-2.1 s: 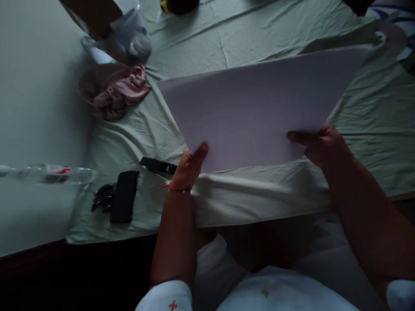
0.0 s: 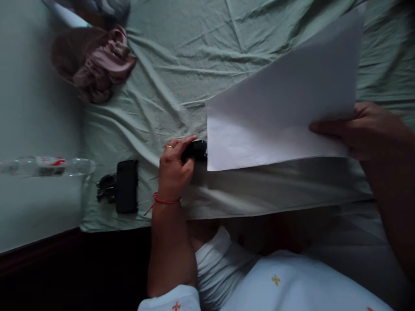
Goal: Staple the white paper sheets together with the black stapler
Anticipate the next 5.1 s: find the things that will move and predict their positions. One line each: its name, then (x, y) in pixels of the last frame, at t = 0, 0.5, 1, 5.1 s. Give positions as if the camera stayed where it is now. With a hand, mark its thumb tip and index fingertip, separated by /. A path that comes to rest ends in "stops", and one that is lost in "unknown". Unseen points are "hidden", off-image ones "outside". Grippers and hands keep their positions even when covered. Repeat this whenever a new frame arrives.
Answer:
white paper sheets: (285, 112) (283, 109) (284, 108) (277, 107)
black stapler: (193, 150) (192, 157) (199, 155) (161, 153)
left hand: (189, 158)/(199, 137) (189, 160)/(198, 136) (195, 142)/(202, 136) unknown
right hand: (308, 128)/(317, 123) (302, 128)/(313, 126) stops

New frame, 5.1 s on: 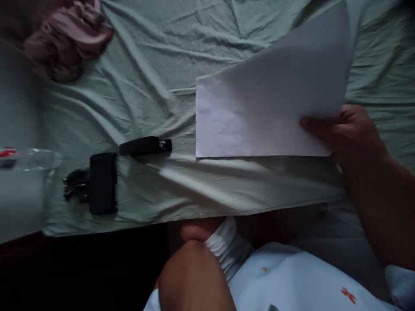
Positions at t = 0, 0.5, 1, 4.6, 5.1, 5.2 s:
white paper sheets: (276, 102) (275, 103) (300, 87) (253, 82) (261, 69) (259, 69)
right hand: (297, 124)/(308, 126) (298, 121)/(301, 124) (322, 110)/(326, 108) unknown

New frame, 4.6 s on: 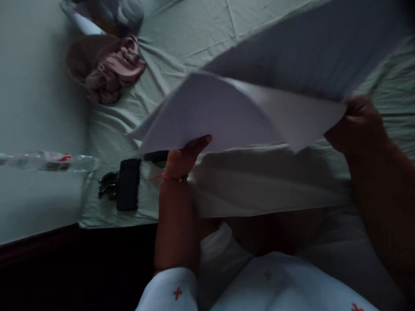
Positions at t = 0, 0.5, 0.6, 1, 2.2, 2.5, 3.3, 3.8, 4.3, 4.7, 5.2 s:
white paper sheets: (253, 99) (257, 91) (256, 91) (258, 103) (249, 95) (263, 95) (260, 96) (262, 100) (276, 103) (278, 102) (285, 105)
black stapler: (159, 156) (159, 156) (159, 156) (159, 156) (159, 156) (159, 156) (159, 156) (159, 156) (159, 156) (171, 153) (191, 153)

